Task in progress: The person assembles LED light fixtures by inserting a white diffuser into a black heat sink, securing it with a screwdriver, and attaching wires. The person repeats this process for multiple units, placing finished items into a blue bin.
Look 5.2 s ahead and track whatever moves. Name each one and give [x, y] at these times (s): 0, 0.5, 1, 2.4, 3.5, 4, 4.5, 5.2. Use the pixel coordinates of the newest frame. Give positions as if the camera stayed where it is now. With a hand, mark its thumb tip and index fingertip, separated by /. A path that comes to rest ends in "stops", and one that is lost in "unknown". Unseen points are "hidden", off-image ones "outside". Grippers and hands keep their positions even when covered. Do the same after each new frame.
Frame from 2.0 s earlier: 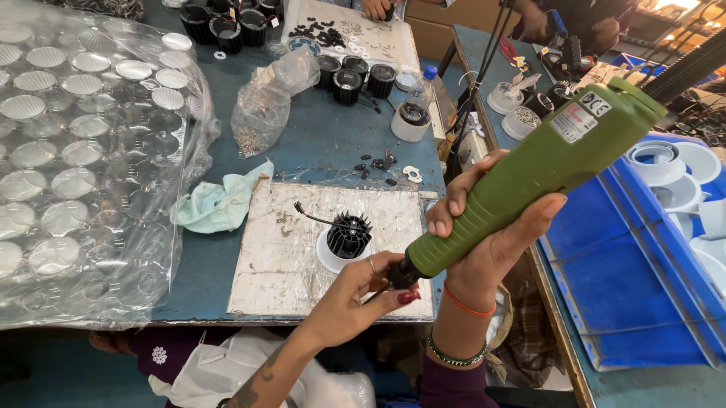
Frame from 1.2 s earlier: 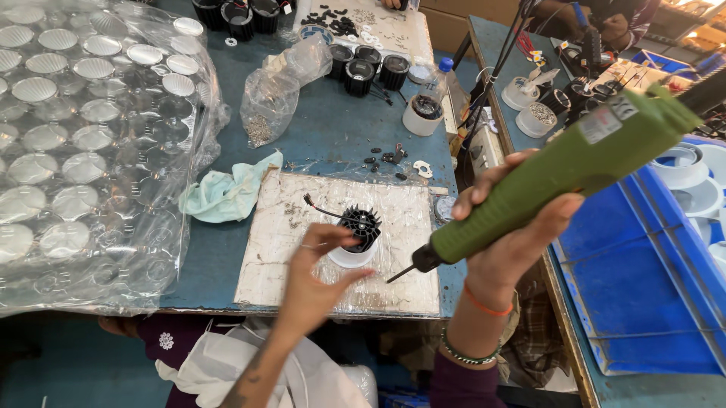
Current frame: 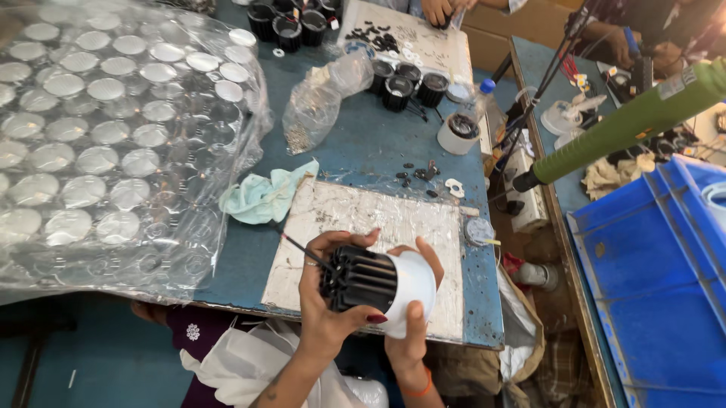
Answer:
black finned light fixture with white housing: [378, 287] [362, 288] [453, 394] outside hidden hidden hidden hidden
round ribbed clear lens: [229, 91] [229, 91] [229, 91] [229, 91] [229, 91] [274, 89] [298, 108] [396, 284]
left hand: [385, 313]/[353, 237] [392, 325]/[383, 282] [338, 364]/[325, 331] [363, 321]/[365, 298] [266, 224]/[264, 220] [282, 140]/[283, 121] [295, 135]/[289, 108] [401, 327]/[387, 285]
right hand: [415, 304]/[426, 245] [365, 313]/[397, 252] outside/[457, 324] outside [352, 325]/[371, 312] unknown

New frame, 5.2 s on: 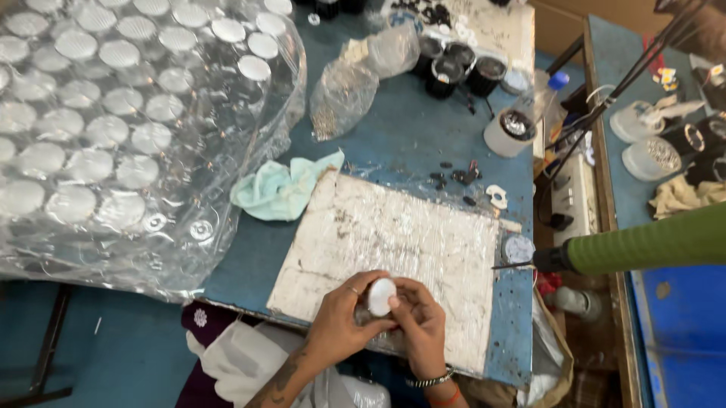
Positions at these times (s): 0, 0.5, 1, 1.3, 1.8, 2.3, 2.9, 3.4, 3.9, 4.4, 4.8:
round ribbed clear lens: [380, 296] [388, 300] [388, 300] [383, 300] [382, 297] [382, 298] [385, 297] [385, 290] [394, 288] [386, 285] [377, 284]
left hand: [393, 322]/[386, 274] [391, 307]/[387, 278] [393, 311]/[387, 277] [391, 309]/[384, 279] [386, 305]/[382, 279] [385, 305]/[383, 281] [383, 306]/[384, 280] [391, 310]/[379, 276] [397, 307]/[385, 272] [390, 305]/[379, 265] [388, 303]/[378, 274]
right hand: [391, 302]/[391, 281] [388, 305]/[394, 292] [398, 302]/[394, 296] [391, 310]/[393, 302] [390, 308]/[392, 306] [391, 306]/[392, 302] [407, 299]/[404, 298] [566, 327]/[570, 327] [558, 364]/[553, 347] [563, 366]/[563, 353] [614, 365]/[618, 363]

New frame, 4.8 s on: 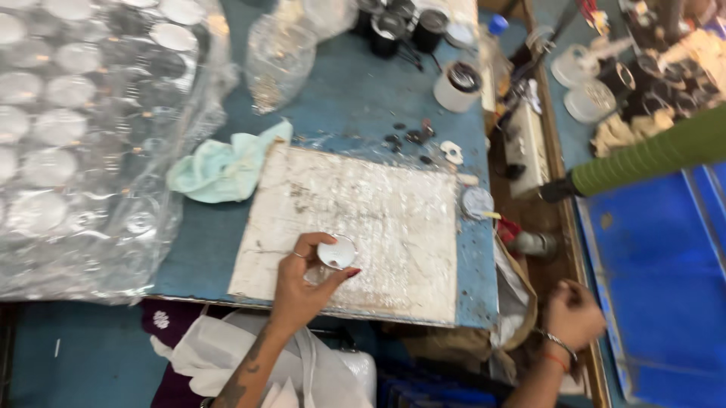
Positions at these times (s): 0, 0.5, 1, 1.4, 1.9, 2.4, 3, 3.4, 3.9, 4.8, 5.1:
round ribbed clear lens: [336, 252] [323, 253] [333, 249] [321, 239] [303, 229] [283, 225] [281, 227] [281, 227] [267, 225] stops
black heat sink with yellow LED: [386, 34] [386, 34] [386, 34] [386, 34] [393, 25] [352, 117] [348, 209] [348, 209] [348, 209] [356, 207] [355, 210]
mint green cloth: [225, 167] [225, 167] [225, 167] [225, 167] [225, 167] [225, 167] [225, 167] [230, 149] [470, 224] [376, 256] [380, 233]
left hand: [351, 268]/[336, 241] [345, 261]/[319, 253] [345, 264]/[335, 252] [330, 250]/[319, 233] [315, 235]/[298, 211] [299, 233]/[276, 206] [294, 241]/[272, 208] [302, 238]/[274, 205] [306, 245]/[260, 202] [355, 234]/[342, 184] [361, 235]/[342, 184]
right hand: [563, 285]/[566, 283] [596, 275]/[598, 267] [493, 237]/[494, 228] [383, 119]/[386, 107] [387, 43]/[398, 36] [366, 144]/[369, 133] [336, 158]/[328, 132] [254, 132]/[243, 122] [494, 208]/[502, 211] [367, 229]/[356, 217] [372, 218]/[359, 202]

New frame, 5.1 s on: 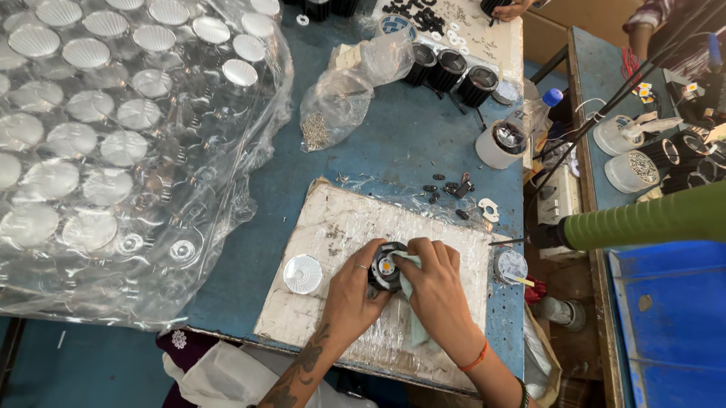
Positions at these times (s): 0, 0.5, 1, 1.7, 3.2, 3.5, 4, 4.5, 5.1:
round ribbed clear lens: [303, 274] [303, 274] [303, 274] [303, 274] [337, 280] [395, 307] [390, 317] [383, 315] [385, 312]
black heat sink with yellow LED: [388, 266] [388, 266] [386, 270] [386, 270] [386, 270] [386, 270] [377, 312] stops
mint green cloth: [413, 297] [426, 307] [427, 327] [251, 207] [222, 200] stops
left hand: [390, 292]/[378, 238] [392, 288]/[377, 238] [387, 333]/[403, 303] [285, 255]/[237, 208] [331, 293]/[331, 257] [374, 317]/[390, 287] [387, 337]/[370, 265] [387, 338]/[370, 271] [388, 338]/[370, 273]
right hand: [405, 278]/[393, 259] [442, 282]/[417, 261] [469, 314]/[472, 303] [409, 336]/[407, 301] [365, 344]/[409, 271] [388, 338]/[400, 277] [390, 342]/[388, 290] [386, 342]/[374, 293] [396, 337]/[371, 300]

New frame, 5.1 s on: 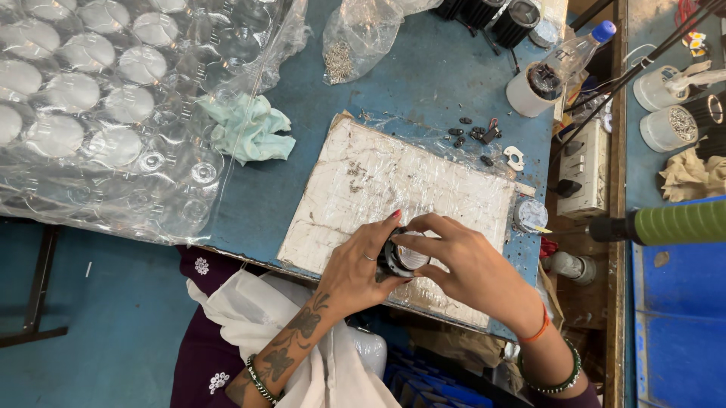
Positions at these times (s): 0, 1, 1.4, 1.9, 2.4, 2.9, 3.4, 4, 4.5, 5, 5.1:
black heat sink with yellow LED: [400, 255] [406, 255] [412, 255] [415, 254] [407, 252] [398, 254] [398, 254] [410, 253] [423, 251] stops

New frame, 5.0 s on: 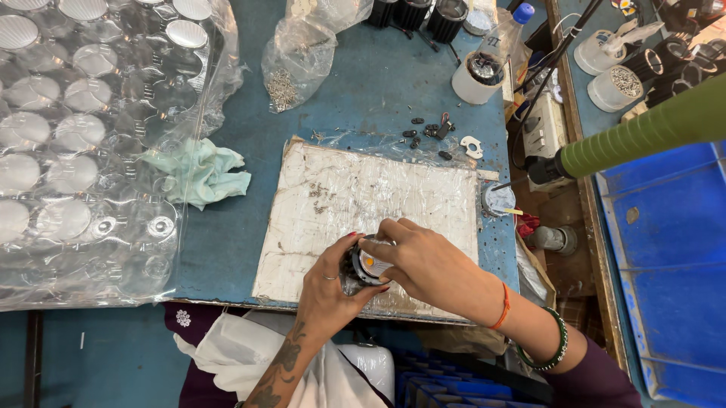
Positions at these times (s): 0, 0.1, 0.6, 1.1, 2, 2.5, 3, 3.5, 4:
right hand: [388, 277]/[364, 243] [389, 278]/[365, 243] [390, 279]/[364, 239] [386, 275]/[366, 239] [391, 277]/[369, 239] [388, 276]/[368, 239] [390, 276]/[361, 244] [392, 276]/[359, 246] [387, 286]/[370, 228]

